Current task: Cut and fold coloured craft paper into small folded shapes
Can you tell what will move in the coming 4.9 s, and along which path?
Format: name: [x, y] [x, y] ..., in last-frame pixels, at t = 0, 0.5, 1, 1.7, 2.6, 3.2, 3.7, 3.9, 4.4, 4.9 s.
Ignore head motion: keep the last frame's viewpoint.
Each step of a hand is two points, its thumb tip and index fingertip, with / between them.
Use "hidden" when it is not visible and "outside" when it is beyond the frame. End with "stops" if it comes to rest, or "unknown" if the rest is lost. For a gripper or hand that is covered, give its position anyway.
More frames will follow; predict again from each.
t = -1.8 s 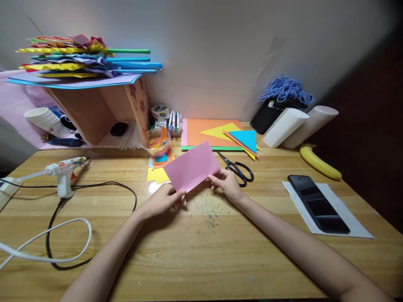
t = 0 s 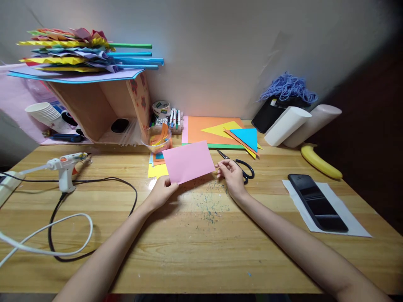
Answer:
pink paper sheet: [188, 162] [189, 167] [188, 156] [189, 176] [184, 174] [187, 175] [188, 179] [187, 175] stops
left hand: [178, 186]/[176, 190] [178, 178]/[172, 187] [171, 170]/[176, 171] unknown
right hand: [219, 163]/[219, 164] [209, 173]/[210, 165] [209, 173]/[213, 160] [206, 189]/[197, 179] [198, 201]/[192, 184] [200, 195]/[193, 186] [199, 199]/[193, 185] [199, 199]/[193, 185] [199, 202]/[193, 185] [199, 197]/[193, 188]

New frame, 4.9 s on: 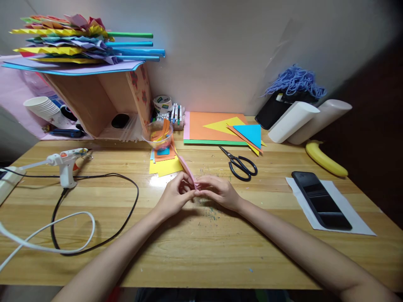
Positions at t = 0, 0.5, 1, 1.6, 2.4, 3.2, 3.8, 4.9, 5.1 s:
pink paper sheet: [188, 171] [190, 175] [195, 168] [189, 178] [199, 187] [192, 202] [189, 206] [190, 201] [190, 190]
pink paper sheet: hidden hidden hidden hidden hidden [215, 187] [219, 187] [220, 165] [229, 157]
left hand: [199, 191]/[194, 185] [201, 194]/[196, 183] [183, 175]/[182, 172] [172, 178]/[172, 165] [184, 179]/[188, 169] [190, 184]/[190, 171] [190, 185]/[191, 171] [184, 185]/[177, 178] [179, 175]/[177, 175]
right hand: [202, 193]/[195, 185] [202, 191]/[195, 186] [208, 178]/[207, 171] [214, 166]/[219, 153] [217, 165]/[214, 157] [220, 171]/[213, 162] [224, 179]/[223, 165] [228, 162]/[224, 156] [233, 162]/[230, 156]

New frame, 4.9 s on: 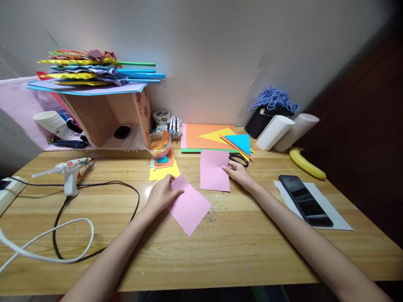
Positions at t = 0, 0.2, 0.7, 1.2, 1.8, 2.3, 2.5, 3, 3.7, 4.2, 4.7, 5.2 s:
pink paper sheet: [189, 206] [188, 194] [184, 181] [176, 171] [197, 195] [186, 176] [179, 170] [167, 159] [173, 163] stops
pink paper sheet: [215, 170] [222, 163] [207, 175] [211, 176] [206, 177] stops
black scissors: [238, 159] [238, 159] [238, 159] [238, 159] [238, 159] [232, 160] [233, 163] [224, 178] [215, 189] stops
left hand: [183, 190]/[177, 183] [178, 180]/[176, 181] [184, 182]/[184, 177] [167, 169]/[168, 168] [185, 178]/[181, 172] [184, 181]/[184, 182] [177, 175]/[177, 175] [167, 170]/[167, 175] [172, 173]/[172, 179] stops
right hand: [222, 168]/[218, 163] [226, 167]/[224, 163] [209, 186]/[208, 184] [220, 179]/[222, 177] [210, 190]/[211, 192] [234, 166]/[232, 162] [237, 170]/[236, 165] [229, 176]/[216, 182] [216, 190]/[209, 202] stops

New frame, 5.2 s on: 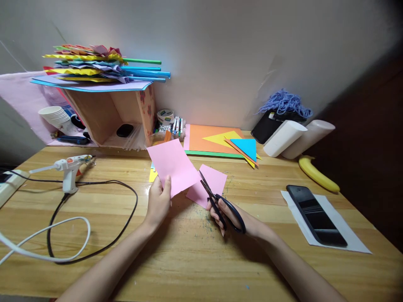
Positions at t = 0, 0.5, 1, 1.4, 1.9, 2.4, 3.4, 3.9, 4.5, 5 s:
pink paper sheet: [173, 167] [174, 167] [174, 167] [173, 167] [176, 169] [176, 168] [182, 172] [182, 173] [184, 174] [187, 176]
left hand: [171, 177]/[171, 185] [172, 178]/[172, 185] [172, 177]/[171, 186] [172, 176]/[172, 183] [173, 177]/[173, 184] [173, 177]/[173, 185] [177, 180]/[176, 188] [178, 179]/[176, 187] [180, 181]/[178, 188] [183, 182]/[182, 188]

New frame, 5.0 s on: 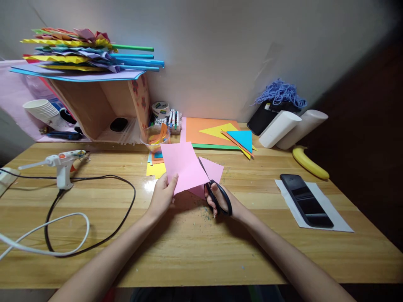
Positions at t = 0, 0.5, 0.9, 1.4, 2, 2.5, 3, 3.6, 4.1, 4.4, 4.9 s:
pink paper sheet: [184, 168] [181, 166] [179, 167] [186, 170] [195, 189] [199, 194] [200, 192] [203, 194] [203, 195] [199, 208] [180, 181]
black scissors: [213, 188] [222, 175] [244, 166] [243, 165] [246, 168] stops
left hand: [180, 174]/[179, 180] [178, 173]/[177, 180] [176, 172]/[174, 179] [181, 175]/[181, 179] [184, 177]/[186, 174] [194, 188]/[200, 190] [196, 191]/[200, 192] [195, 190]/[200, 194] [197, 192]/[199, 198] [198, 195]/[194, 204] [175, 173]/[176, 183]
right hand: [212, 184]/[206, 196] [217, 173]/[217, 181] [237, 173]/[246, 170] [242, 167]/[244, 161] [215, 191]/[212, 194] [206, 184]/[207, 188] [206, 184]/[210, 188] [209, 180]/[214, 177] [209, 181]/[210, 179] [204, 185]/[204, 183] [183, 183]/[184, 185]

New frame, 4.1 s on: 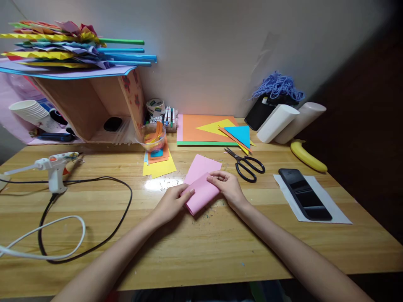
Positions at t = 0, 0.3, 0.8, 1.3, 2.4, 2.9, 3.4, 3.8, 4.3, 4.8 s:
pink paper sheet: [201, 194] [197, 207] [177, 180] [180, 181] [180, 181] [181, 182] [182, 183] [180, 181] [181, 180] [183, 173]
left hand: [195, 191]/[197, 197] [196, 194]/[192, 203] [172, 173]/[173, 182] [174, 174]/[174, 183] [173, 173]/[174, 182] [177, 175]/[175, 184] [179, 176]/[178, 184] [176, 175]/[174, 185] [178, 175]/[177, 183] [181, 179]/[180, 182]
right hand: [207, 179]/[208, 176] [202, 184]/[201, 182] [180, 182]/[182, 184] [182, 182]/[180, 181] [188, 174]/[193, 185] [186, 177]/[187, 177] [192, 170]/[193, 178] [184, 181]/[185, 179] [186, 178]/[186, 182] [184, 180]/[185, 179]

